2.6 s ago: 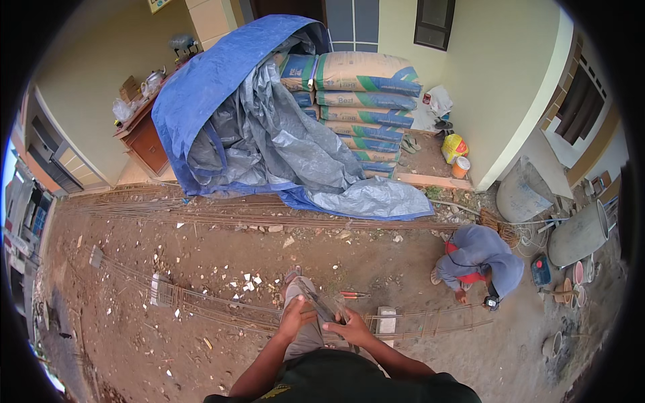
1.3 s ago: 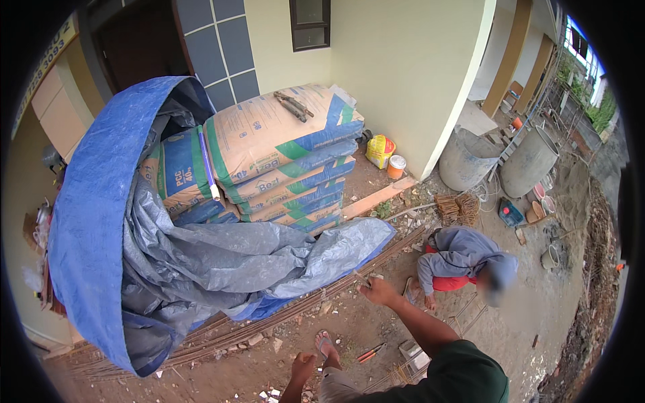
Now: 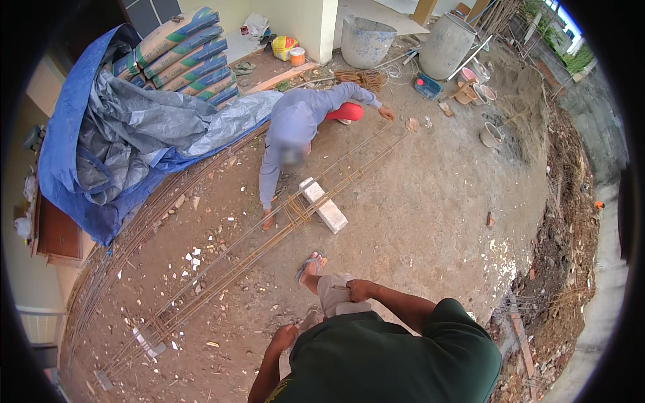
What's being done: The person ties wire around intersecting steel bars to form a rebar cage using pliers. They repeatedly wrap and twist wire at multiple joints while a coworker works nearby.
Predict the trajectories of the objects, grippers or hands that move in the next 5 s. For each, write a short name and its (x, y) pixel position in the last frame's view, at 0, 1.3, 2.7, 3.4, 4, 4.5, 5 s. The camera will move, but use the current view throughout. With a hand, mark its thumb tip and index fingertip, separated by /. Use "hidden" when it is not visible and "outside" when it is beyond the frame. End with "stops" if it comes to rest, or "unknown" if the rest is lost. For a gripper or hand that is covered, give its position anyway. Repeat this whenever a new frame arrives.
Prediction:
steel tying pliers: (341, 287) hidden (364, 227) (371, 226) stops
length of thin tie wire: hidden hidden hidden hidden (345, 240) (349, 230) (378, 197)
left hand: (297, 327)/(295, 333) (408, 328)/(402, 332) (288, 273)/(280, 274) (332, 248)/(329, 244) (344, 250)/(338, 243) (299, 290)/(296, 289) (289, 279)/(284, 281)
right hand: (349, 300)/(349, 292) (449, 308)/(441, 310) (372, 229)/(368, 221) (364, 235)/(353, 224) (350, 236)/(347, 235) (353, 223)/(351, 223) (388, 167)/(386, 168)

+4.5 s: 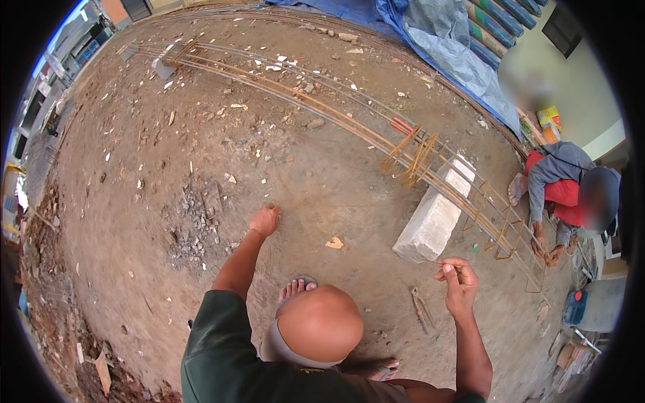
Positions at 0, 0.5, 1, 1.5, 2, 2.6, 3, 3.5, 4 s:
length of thin tie wire: (428, 264) (500, 296) outside hidden hidden hidden hidden hidden hidden
long grey steel rebar rod: hidden hidden hidden hidden hidden (469, 228) (467, 233) (469, 225) (457, 207)
left hand: (275, 215)/(274, 210) (289, 190)/(283, 185) (282, 160)/(278, 142) (474, 219)/(479, 209) (513, 266)/(517, 264) (508, 277)/(511, 271) (506, 285)/(507, 274) (483, 230)/(498, 216) (469, 203)/(471, 200)
right hand: (449, 264)/(446, 261) (564, 282)/(560, 280) unknown

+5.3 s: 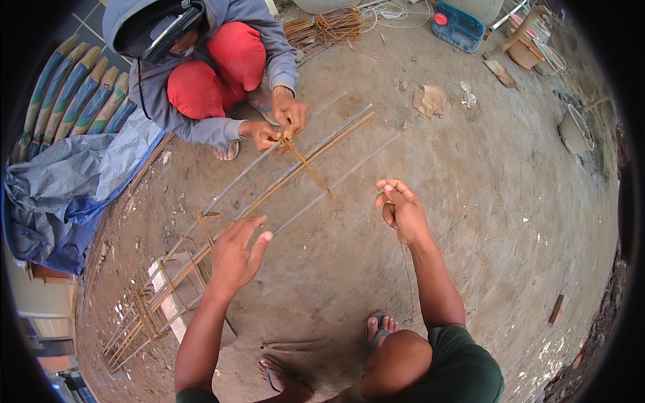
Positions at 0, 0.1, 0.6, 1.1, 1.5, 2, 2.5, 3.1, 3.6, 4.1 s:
length of thin tie wire: (406, 262) (400, 260) (347, 243) (337, 226) (339, 220) (333, 206) (328, 199) (337, 198) (338, 203) (337, 190)
long grey steel rebar rod: (210, 287) (210, 287) (229, 283) (221, 292) (221, 292) (221, 294) (219, 291) stops
left hand: (263, 234)/(257, 218) (304, 196)/(295, 201) (326, 179)/(321, 204) (327, 179)/(315, 196) (332, 187)/(324, 204) (332, 187)/(327, 200) (329, 194)/(325, 198) (332, 197)/(328, 198) (331, 192)/(328, 196) (334, 191)/(331, 198)
right hand: (379, 188)/(370, 192) (376, 185)/(369, 189) (342, 231)/(336, 231) (340, 221)/(333, 221) (341, 219)/(337, 221) (337, 208)/(337, 213) (331, 188)/(337, 184) (342, 193)/(340, 196) (348, 195)/(342, 200) (331, 187)/(324, 183)

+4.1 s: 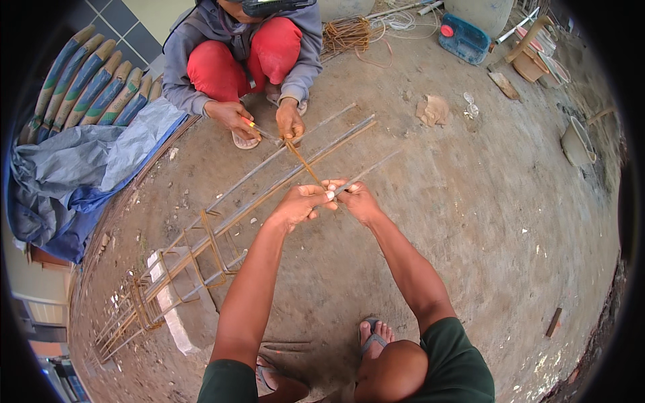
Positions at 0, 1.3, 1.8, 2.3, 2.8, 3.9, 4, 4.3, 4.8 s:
steel tying pliers: (284, 346) (284, 346) (284, 346) (285, 346) (323, 249) (364, 233) (364, 232) (360, 229) (356, 230)
length of thin tie wire: (337, 191) (325, 201) (336, 198) (331, 201) hidden hidden hidden hidden hidden
left hand: (333, 191)/(330, 198) (336, 188)/(328, 198) (288, 321)/(273, 322) (286, 337)/(280, 335) (350, 239)/(346, 218) (338, 192)/(336, 203) stops
right hand: (331, 188)/(325, 184) (341, 206)/(344, 201) (348, 188)/(344, 196) (343, 195)/(341, 202) (347, 281)/(365, 229) (388, 258)/(389, 223) (388, 258)/(388, 223) (386, 254)/(384, 220) (379, 251)/(378, 219)

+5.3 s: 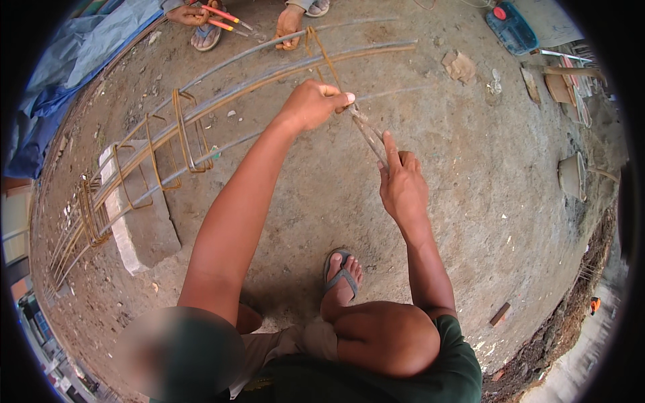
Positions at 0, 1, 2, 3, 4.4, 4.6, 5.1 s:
steel tying pliers: (370, 137) (373, 134) (382, 140) (366, 133) (307, 253) stops
length of thin tie wire: hidden hidden (468, 188) (468, 188) (400, 142) (417, 146) (181, 217)
left hand: (356, 99)/(339, 111) (351, 98)/(336, 110) (352, 102)/(336, 109) (253, 140)/(233, 125) (261, 134)/(251, 122) (263, 137)/(252, 122) (271, 131)/(262, 117)
right hand: (384, 171)/(390, 137) (383, 167)/(388, 137) (375, 168)/(389, 166) (365, 161)/(377, 167) (399, 141)/(399, 155) (420, 144)/(413, 144) (294, 176)/(286, 171)

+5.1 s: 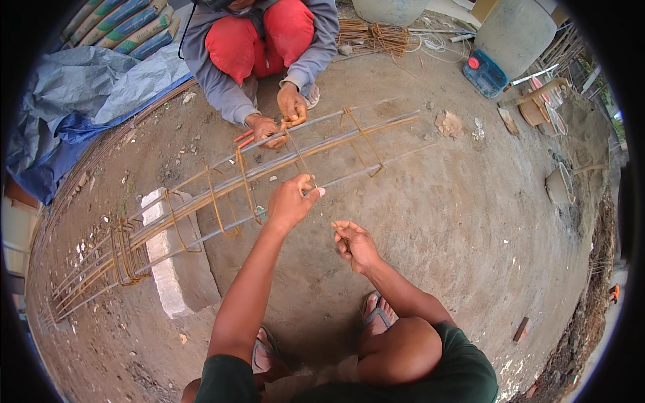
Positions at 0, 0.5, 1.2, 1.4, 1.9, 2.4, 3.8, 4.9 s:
length of thin tie wire: (332, 222) (282, 215) (295, 210) (322, 213) (354, 213) (319, 188) (330, 202) (321, 195)
left hand: (323, 191)/(311, 180) (328, 191)/(310, 178) (328, 189)/(317, 191) (325, 193)/(313, 194) (324, 189)/(315, 191) (322, 192)/(318, 190) (321, 197)/(313, 194) (320, 189)/(314, 188)
right hand: (339, 229)/(331, 225) (330, 211)/(324, 208) (328, 196)/(325, 201) (326, 196)/(327, 199) (322, 203)/(319, 206) (303, 167)/(303, 162) (330, 189)/(326, 190) (321, 176)/(325, 177)

